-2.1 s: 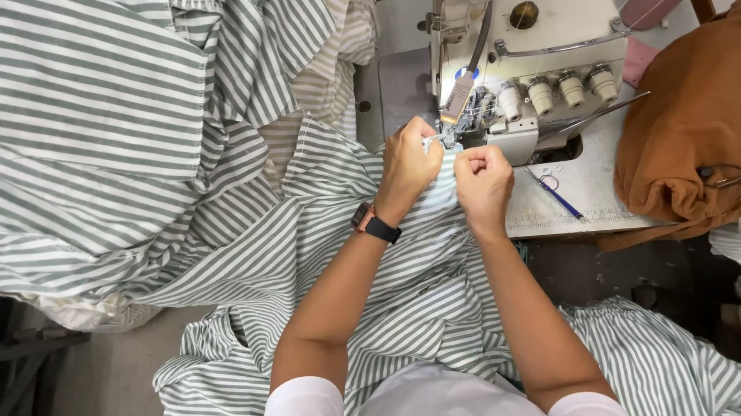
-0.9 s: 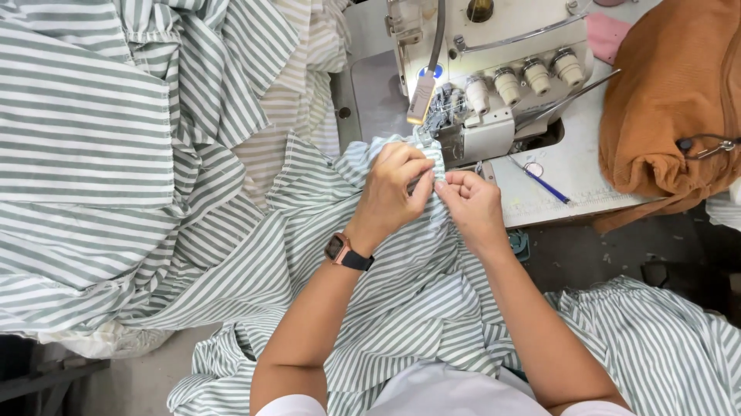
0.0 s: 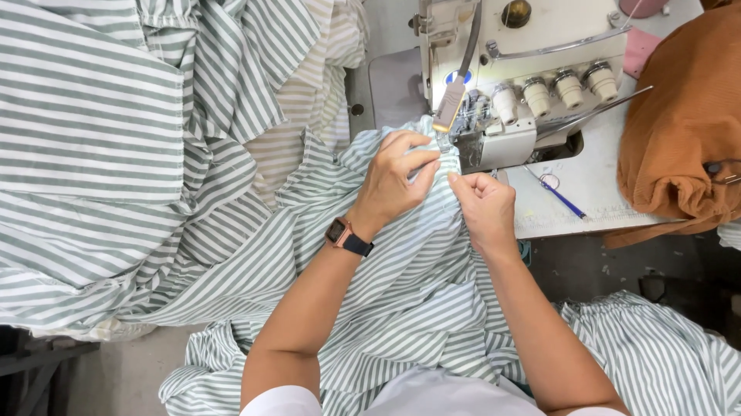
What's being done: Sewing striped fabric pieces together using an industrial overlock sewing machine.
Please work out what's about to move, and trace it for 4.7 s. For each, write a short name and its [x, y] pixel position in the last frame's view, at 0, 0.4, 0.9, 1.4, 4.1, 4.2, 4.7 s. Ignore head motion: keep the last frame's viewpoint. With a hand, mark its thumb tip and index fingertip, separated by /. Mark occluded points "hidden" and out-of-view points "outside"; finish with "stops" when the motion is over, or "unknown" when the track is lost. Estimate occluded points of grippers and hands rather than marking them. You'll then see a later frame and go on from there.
green-and-white striped garment: [388, 263] [388, 259] [355, 247] [339, 253] [340, 321] [342, 299] [330, 332]
left hand: [437, 162]/[440, 155] [424, 154]/[426, 124] [419, 201]/[419, 212] [422, 177]/[421, 179] [345, 363]/[323, 340] [394, 383]/[378, 339] [313, 350]/[309, 379]
right hand: [455, 176]/[453, 187] [454, 173]/[453, 188] [458, 207]/[466, 222] [470, 213]/[472, 204] [413, 387]/[416, 348] [404, 388]/[411, 389] [411, 389]/[370, 395]

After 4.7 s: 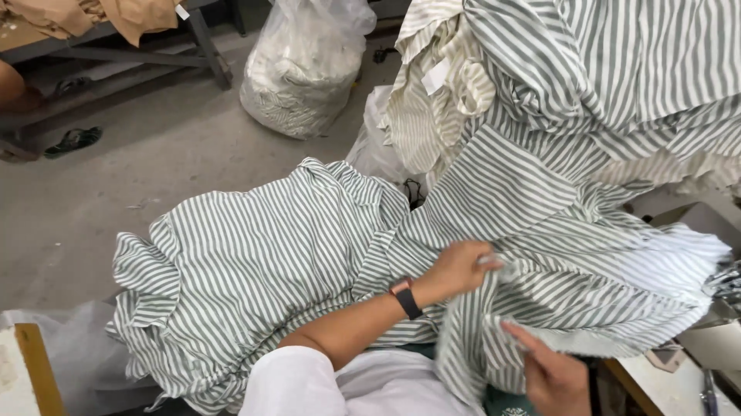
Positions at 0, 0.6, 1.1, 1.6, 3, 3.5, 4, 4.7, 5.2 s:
green-and-white striped garment: [544, 266] [522, 237] [542, 249] [551, 245] [587, 254] [557, 241] [591, 256] [555, 290] [561, 287]
left hand: [501, 260]/[474, 268] [450, 200]/[459, 198] [470, 219]/[461, 195] [486, 223]/[487, 223] [558, 255]/[555, 257] [609, 229]/[601, 236] [705, 227]/[677, 235] outside outside
right hand: [531, 355]/[506, 324] [503, 266]/[496, 264] [494, 292]/[491, 277] [487, 253]/[483, 255] [571, 312]/[566, 320] [507, 272]/[506, 271] [521, 277]/[538, 266] [655, 363]/[643, 358] [690, 329]/[683, 328]

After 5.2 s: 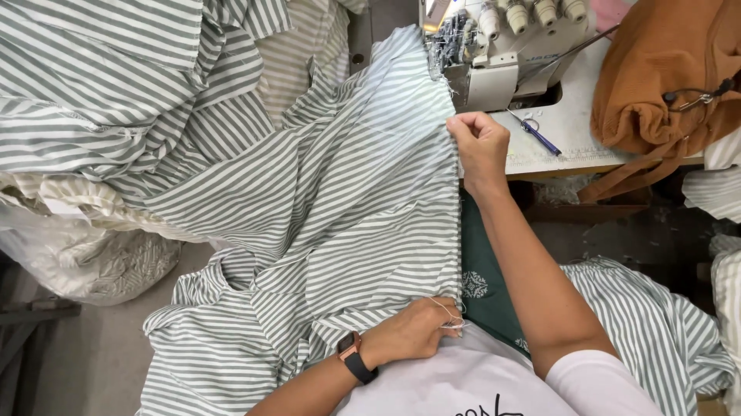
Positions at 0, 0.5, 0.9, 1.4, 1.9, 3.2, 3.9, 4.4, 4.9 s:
green-and-white striped garment: [353, 208] [358, 205] [343, 187] [349, 184] [355, 172] [357, 169] [359, 165] [343, 139] [340, 162]
left hand: [447, 328]/[451, 337] [450, 325]/[440, 330] [413, 200]/[419, 200] [425, 120]/[422, 114] [419, 108]/[430, 90] [415, 98]/[430, 93] [417, 68]/[424, 70] [253, 54]/[258, 71] [359, 236]/[395, 235]
right hand: [450, 122]/[447, 127] [443, 129]/[447, 136] [441, 131]/[438, 141] [442, 131]/[436, 131] [442, 127]/[437, 123] [445, 111]/[447, 114] [445, 94]/[452, 99] [425, 148]/[422, 151] [409, 138]/[407, 135]

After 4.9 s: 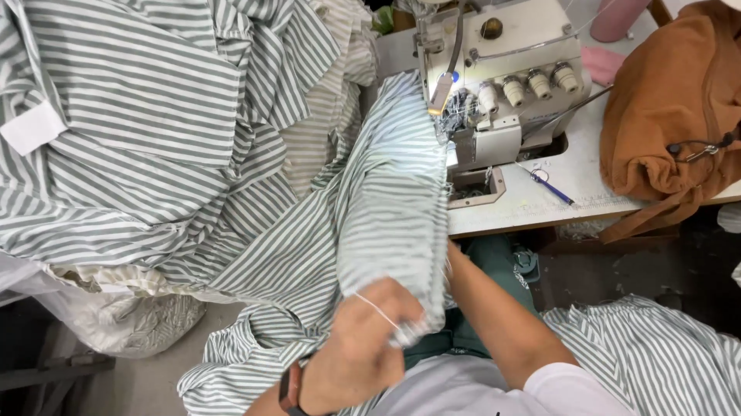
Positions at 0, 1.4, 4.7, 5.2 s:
green-and-white striped garment: [359, 231] [374, 233] hidden hidden
left hand: [383, 322]/[417, 323] [451, 345]/[475, 343] unknown
right hand: [422, 194]/[421, 190] [457, 187]/[451, 188] [689, 404]/[718, 403] [689, 402]/[717, 401]

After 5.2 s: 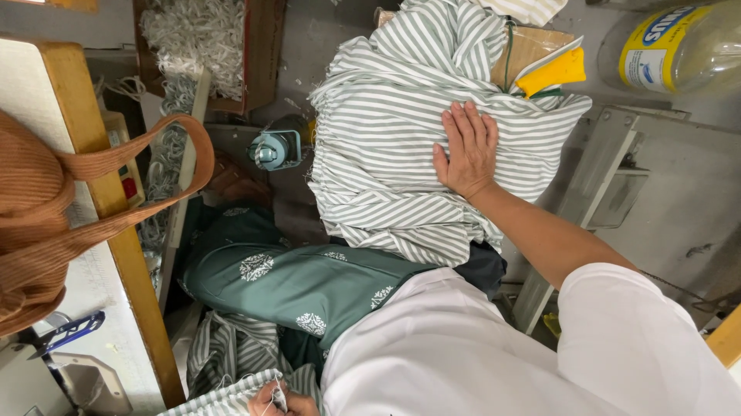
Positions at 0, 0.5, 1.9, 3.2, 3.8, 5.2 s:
green-and-white striped garment: hidden [239, 369] outside outside outside outside
right hand: [435, 145]/[444, 113] [437, 145]/[445, 113] [370, 112]/[353, 104] outside outside outside

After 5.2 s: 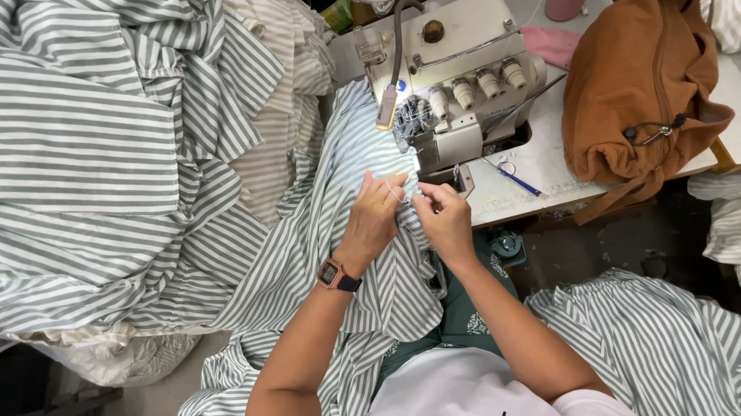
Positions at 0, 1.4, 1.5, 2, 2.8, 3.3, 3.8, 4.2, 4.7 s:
green-and-white striped garment: [347, 260] [353, 256] [353, 257] [356, 252] [346, 247] [325, 234] [346, 234] stops
left hand: [398, 196]/[402, 200] [396, 184]/[395, 187] [395, 183]/[394, 187] [389, 170]/[396, 165] [309, 170]/[307, 171] [258, 100]/[262, 119] [417, 314]/[431, 320] [435, 304]/[438, 312] [425, 301]/[434, 313]
right hand: [414, 198]/[416, 184] [411, 180]/[410, 180] [410, 182]/[409, 181] [408, 172]/[416, 173] [433, 176]/[425, 184] [340, 224]/[343, 206] [438, 191]/[432, 189] [418, 194]/[412, 202] [411, 182]/[407, 184]

